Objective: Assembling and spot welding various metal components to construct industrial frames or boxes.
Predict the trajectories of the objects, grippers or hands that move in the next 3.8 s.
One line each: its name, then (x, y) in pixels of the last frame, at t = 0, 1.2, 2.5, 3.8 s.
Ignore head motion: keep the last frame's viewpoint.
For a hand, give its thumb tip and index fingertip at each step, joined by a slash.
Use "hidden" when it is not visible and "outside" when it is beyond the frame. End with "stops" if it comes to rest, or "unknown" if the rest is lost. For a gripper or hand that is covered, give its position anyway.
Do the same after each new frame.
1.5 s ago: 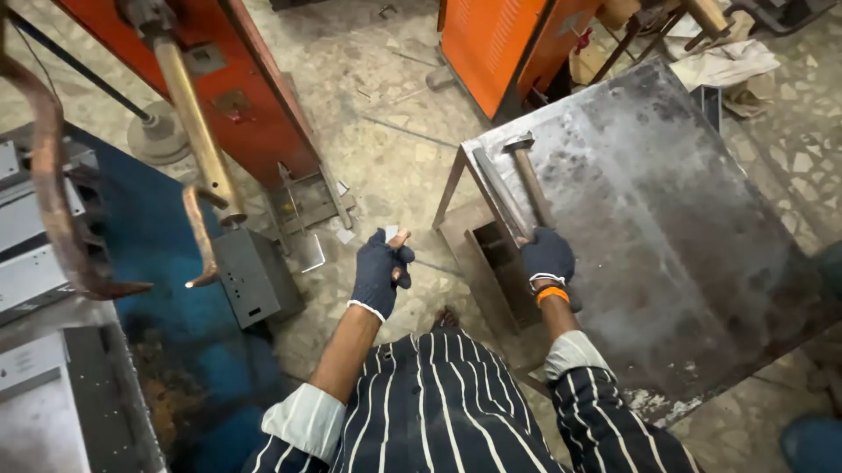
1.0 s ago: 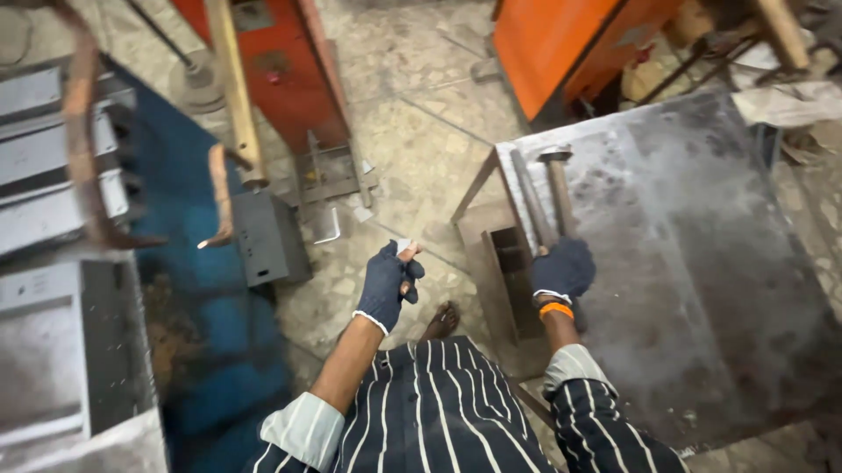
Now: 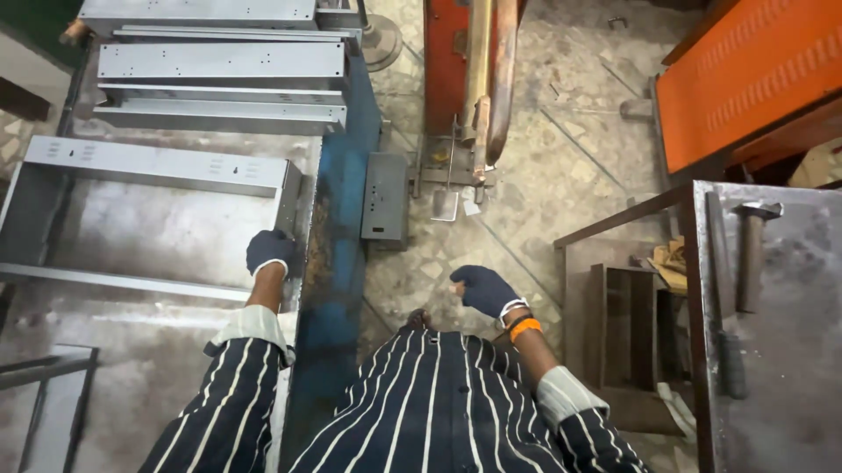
grey rectangular sheet metal frame: (151, 219) (580, 290) (616, 329) (558, 245)
small flat metal strip: hidden (648, 273) (427, 248) (465, 165)
left hand: (291, 239)/(285, 239) (660, 287)/(627, 282) (435, 260)/(435, 254) (469, 175)/(475, 155)
right hand: (452, 290)/(452, 281) (631, 253)/(598, 244) (558, 239)/(541, 226) (507, 256)/(553, 172)

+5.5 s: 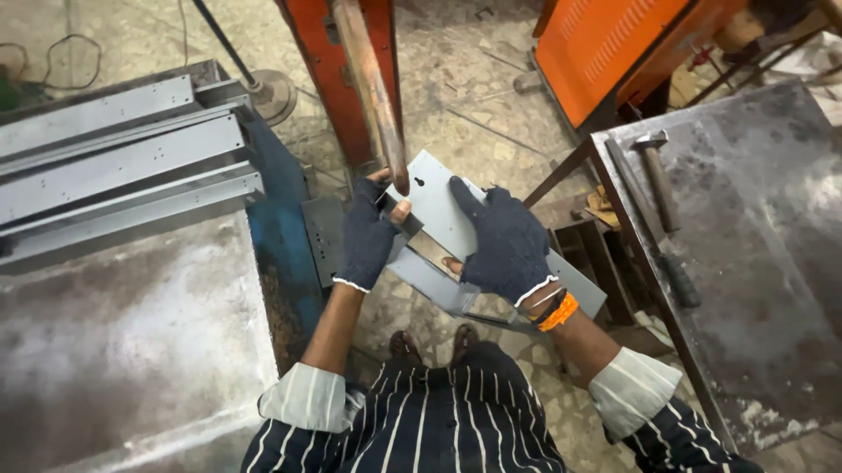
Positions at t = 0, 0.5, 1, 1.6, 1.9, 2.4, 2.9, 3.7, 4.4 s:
grey rectangular sheet metal frame: (476, 250) (487, 242) (490, 242) (491, 245) stops
small flat metal strip: (393, 194) (373, 194) (375, 198) (371, 196) hidden hidden hidden hidden hidden
left hand: (407, 201)/(387, 172) (380, 189)/(374, 180) (381, 195)/(368, 176) (380, 194)/(374, 177) (383, 192)/(380, 178) (380, 189)/(378, 180) (424, 208)/(381, 180) (427, 206)/(385, 181) (419, 201)/(384, 184)
right hand: (446, 268)/(455, 179) (453, 260)/(446, 176) (457, 259)/(446, 181) (447, 264)/(446, 180) (445, 266)/(445, 181) (448, 264)/(447, 181) (455, 264)/(447, 181) (445, 258)/(433, 173) (443, 253)/(434, 172)

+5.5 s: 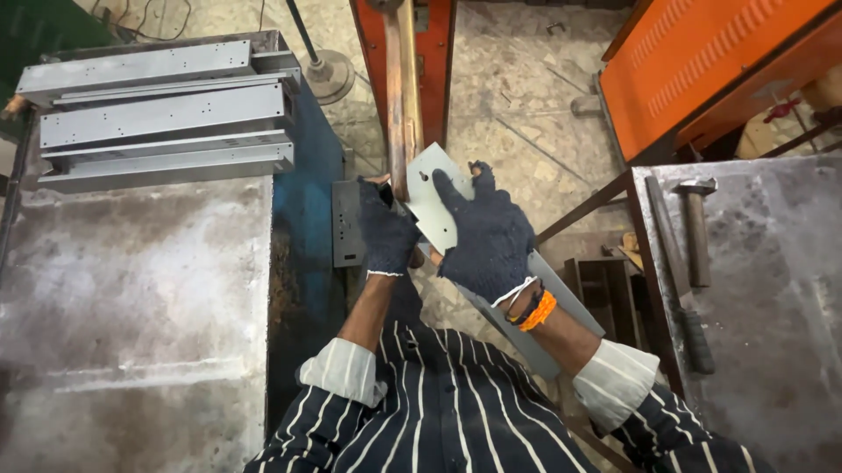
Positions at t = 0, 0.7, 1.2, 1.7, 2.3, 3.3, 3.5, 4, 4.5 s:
grey rectangular sheet metal frame: (484, 259) (479, 254) (493, 243) (514, 216) (505, 238) (505, 259) (499, 261) (494, 275) (483, 280)
left hand: (420, 202)/(393, 181) (406, 191)/(387, 170) (431, 222)/(396, 177) (445, 212)/(400, 186) (446, 219)/(395, 185) (428, 213)/(406, 181) (442, 220)/(381, 164) (448, 228)/(386, 162) (436, 240)/(409, 189)
right hand: (436, 254)/(439, 174) (428, 240)/(437, 165) (448, 245)/(442, 169) (477, 232)/(438, 170) (471, 246)/(439, 184) (443, 246)/(446, 188) (456, 256)/(444, 191) (443, 259)/(445, 193) (450, 276)/(470, 196)

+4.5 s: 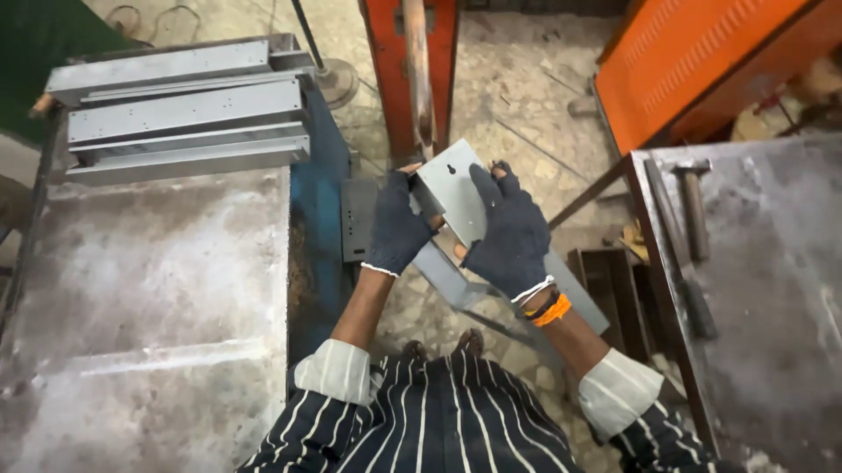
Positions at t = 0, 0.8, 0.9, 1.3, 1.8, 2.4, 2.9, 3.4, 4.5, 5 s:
hammer with wooden handle: (693, 210) (693, 210) (693, 210) (693, 210) (687, 197) (717, 204) (695, 230) (706, 227) (674, 240) (690, 202)
grey rectangular sheet metal frame: (492, 252) (540, 307) (531, 295) (508, 286) (506, 261) (532, 263) (519, 262) (520, 259) (518, 249) (508, 259)
small flat metal strip: hidden (456, 201) (471, 199) (507, 199) (508, 194) (501, 183) (502, 175) (509, 175) (502, 172) (484, 190)
left hand: (445, 218)/(419, 169) (442, 216)/(446, 230) (454, 209)/(463, 226) (495, 215)/(495, 228) (501, 211)/(496, 222) (502, 202)/(495, 207) (507, 196)/(500, 203) (506, 193)/(504, 199) (497, 190)/(492, 202) (479, 207)/(478, 217)
right hand: (460, 249)/(479, 170) (546, 332)/(614, 244) (574, 333)/(644, 246) (681, 253)/(674, 238) (669, 227)/(691, 216) (705, 209)/(700, 210) (686, 240)/(694, 222) (693, 244)/(704, 225) (677, 247)/(674, 247) (686, 222)/(702, 209)

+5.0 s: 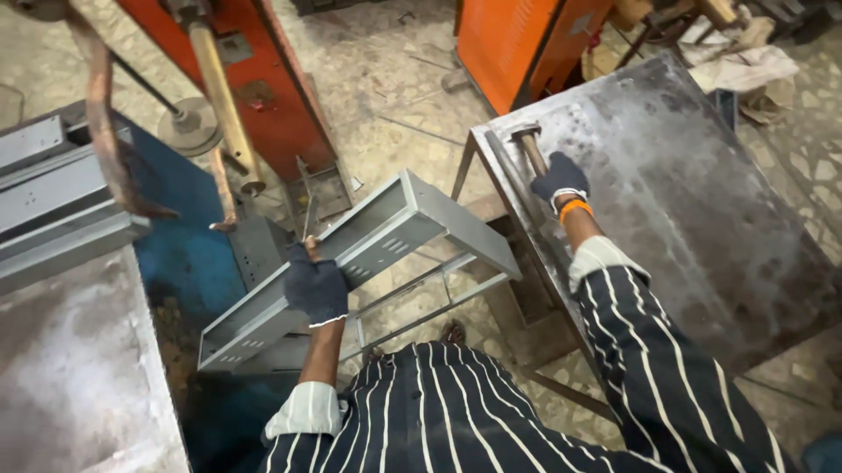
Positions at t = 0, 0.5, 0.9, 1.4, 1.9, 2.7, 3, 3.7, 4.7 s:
grey rectangular sheet metal frame: (358, 280) (359, 274) (351, 277) (335, 291) (340, 282) (310, 316) (278, 351) (197, 332) (181, 283)
small flat metal strip: (309, 221) (344, 213) (328, 227) (367, 218) (352, 217) (167, 287) (210, 289) (155, 237) (141, 194)
left hand: (308, 239)/(314, 248) (339, 240)/(340, 243) (333, 255)/(326, 249) (356, 248)/(349, 236) (341, 245)/(338, 233) (148, 305)/(168, 316) (197, 307)/(223, 318) (136, 255)/(165, 279) (122, 208)/(151, 229)
right hand: (537, 181)/(549, 164) (377, 274)/(379, 267) (403, 265)/(406, 250) (370, 279)/(377, 265) (360, 280)/(357, 262) (336, 281)/(344, 282) (327, 317)/(332, 297) (226, 314)/(246, 225) (226, 256)/(246, 175)

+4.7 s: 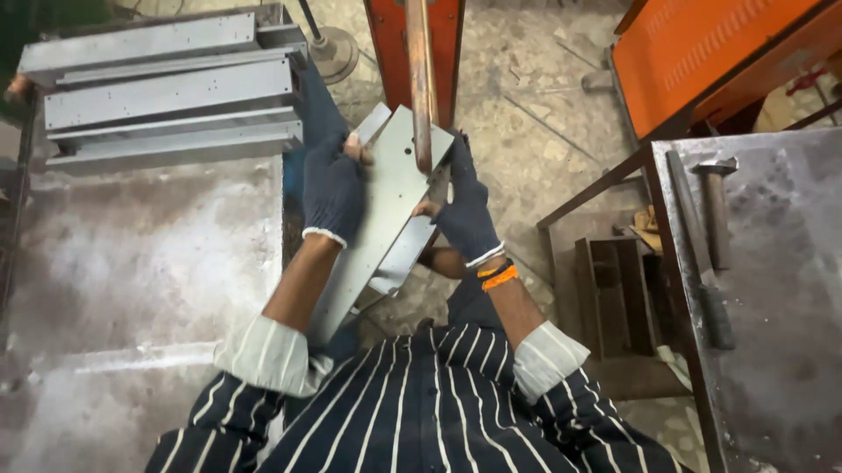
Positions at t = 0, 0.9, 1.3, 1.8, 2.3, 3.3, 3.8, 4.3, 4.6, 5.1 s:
grey rectangular sheet metal frame: (371, 221) (371, 237) (373, 242) (373, 238) (373, 238) (378, 242) (373, 244) stops
small flat metal strip: (371, 125) (413, 204) (457, 159) (441, 147) (445, 146) hidden hidden hidden hidden hidden
left hand: (354, 133)/(364, 160) (386, 205)/(371, 151) (386, 176)/(371, 170) (388, 173)/(372, 165) (389, 166)/(371, 162) (389, 171)/(374, 171) (388, 177)/(369, 172) (382, 181)/(359, 166) stops
right hand: (411, 207)/(458, 133) (423, 216)/(428, 224) (479, 174)/(473, 158) (450, 152)/(445, 137) (417, 175)/(445, 133) (414, 189)/(444, 150) (415, 190)/(443, 153) (437, 171)/(432, 156) (435, 168)/(434, 157) (429, 184)/(430, 156)

